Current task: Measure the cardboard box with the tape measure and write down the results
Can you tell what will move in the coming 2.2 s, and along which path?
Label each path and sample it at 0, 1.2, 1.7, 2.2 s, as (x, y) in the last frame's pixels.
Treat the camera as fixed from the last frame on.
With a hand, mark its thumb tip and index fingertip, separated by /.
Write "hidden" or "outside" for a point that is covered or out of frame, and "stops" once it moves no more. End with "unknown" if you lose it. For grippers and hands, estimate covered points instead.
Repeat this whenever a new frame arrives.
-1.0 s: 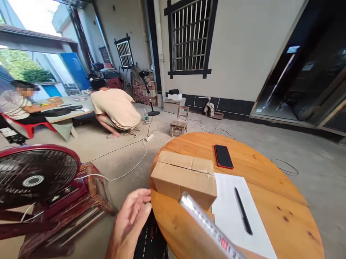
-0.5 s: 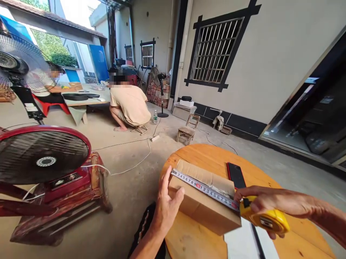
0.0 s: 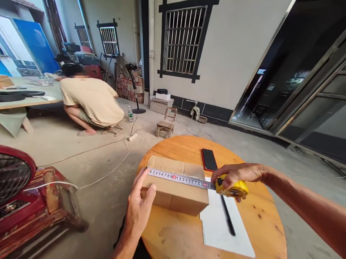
yellow tape measure: (231, 188) hidden hidden (216, 219)
left hand: (152, 183)/(149, 170) (157, 189)/(158, 175) (157, 190)/(156, 175) unknown

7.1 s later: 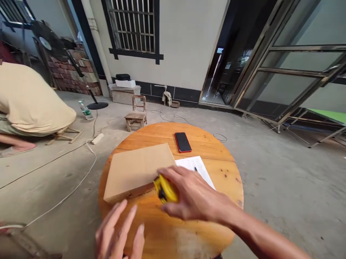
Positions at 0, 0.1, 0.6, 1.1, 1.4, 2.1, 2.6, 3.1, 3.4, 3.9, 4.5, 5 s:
yellow tape measure: (165, 190) (145, 167) (130, 157) stops
black pen: (196, 170) (196, 170) (196, 170) (216, 184) (231, 177) (232, 172) (225, 165) (213, 165) stops
right hand: (162, 209)/(155, 180) (146, 184)/(145, 163) (206, 174)/(200, 177) (213, 189)/(206, 189) (223, 182)/(217, 183) (224, 181)/(220, 181) (213, 177)/(211, 179) (205, 177)/(202, 180) stops

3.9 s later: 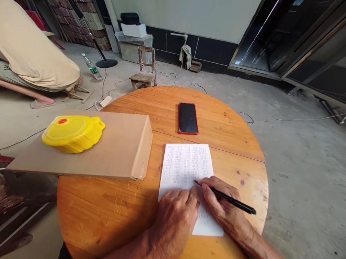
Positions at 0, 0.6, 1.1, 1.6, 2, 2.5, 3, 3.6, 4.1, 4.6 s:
black pen: (225, 197) (223, 197) (227, 197) (225, 196) (226, 196) (234, 195) (230, 194) (229, 194) (235, 193) (233, 193)
left hand: (190, 200)/(197, 196) (190, 199)/(197, 198) (191, 200)/(197, 195) (191, 200)/(198, 195) (192, 199)/(197, 196) (192, 200)/(199, 188) stops
right hand: (205, 186)/(198, 189) (203, 185)/(198, 190) (206, 185)/(200, 189) (205, 185)/(200, 190) (205, 185)/(200, 189) (210, 184)/(203, 186) stops

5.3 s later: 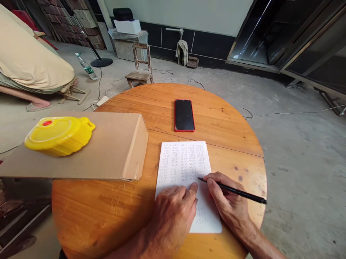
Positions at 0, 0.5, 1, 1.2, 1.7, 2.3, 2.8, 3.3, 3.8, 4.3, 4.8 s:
brown cardboard box: (83, 147) (83, 147) (83, 147) (83, 147) (83, 147) (83, 147) (83, 147) (83, 147) (83, 147) (83, 147) (86, 155)
yellow tape measure: (59, 136) (59, 136) (59, 136) (59, 136) (59, 136) (59, 136) (59, 136) (59, 136) (59, 136) (59, 136) (54, 130)
black pen: (232, 190) (228, 190) (229, 190) (229, 191) (232, 189) (233, 206) (229, 229) (200, 177) (201, 174) stops
left hand: (189, 199)/(197, 185) (189, 198)/(196, 184) (190, 198)/(197, 185) (189, 198)/(197, 185) (189, 199)/(197, 187) (170, 239)/(184, 221) (167, 235)/(179, 214) (162, 237)/(174, 218) (164, 221)/(177, 211) (76, 253)/(74, 238) (9, 155)/(29, 136)
right hand: (209, 179)/(203, 181) (207, 180)/(201, 182) (208, 180)/(202, 182) (208, 181)/(202, 184) (214, 175)/(208, 170) (224, 195)/(213, 183) (220, 216)/(212, 201) (209, 178)/(194, 170) (221, 190)/(209, 177) (209, 189)/(204, 176) (46, 150)/(66, 115)

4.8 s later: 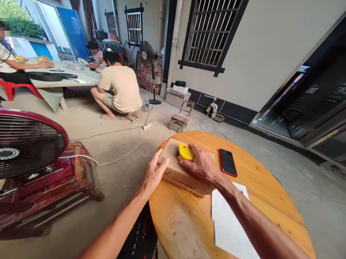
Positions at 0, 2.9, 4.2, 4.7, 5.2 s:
brown cardboard box: (184, 169) (195, 187) (196, 183) (197, 184) (194, 185)
yellow tape measure: (186, 153) (267, 205) hidden hidden (264, 256)
left hand: (167, 157)/(163, 149) (164, 180)/(159, 165) (172, 192)/(167, 174) (173, 192)/(169, 174) (169, 199)/(154, 175)
right hand: (183, 161)/(188, 147) (262, 204)/(234, 200) unknown

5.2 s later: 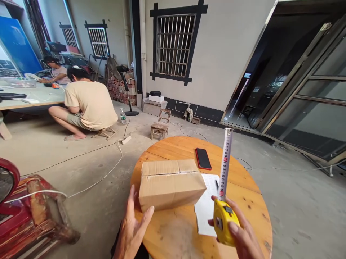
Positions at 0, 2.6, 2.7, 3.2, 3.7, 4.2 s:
brown cardboard box: (170, 184) (165, 175) stops
yellow tape measure: (226, 222) (185, 230) (175, 199) (160, 161) stops
black pen: (217, 186) (217, 186) (217, 186) (208, 178) (234, 195) (268, 216)
right hand: (230, 217)/(222, 200) (186, 247)/(176, 206) (180, 216)/(173, 186) (206, 179)/(201, 179) (241, 198)/(236, 198) (268, 209)/(262, 214)

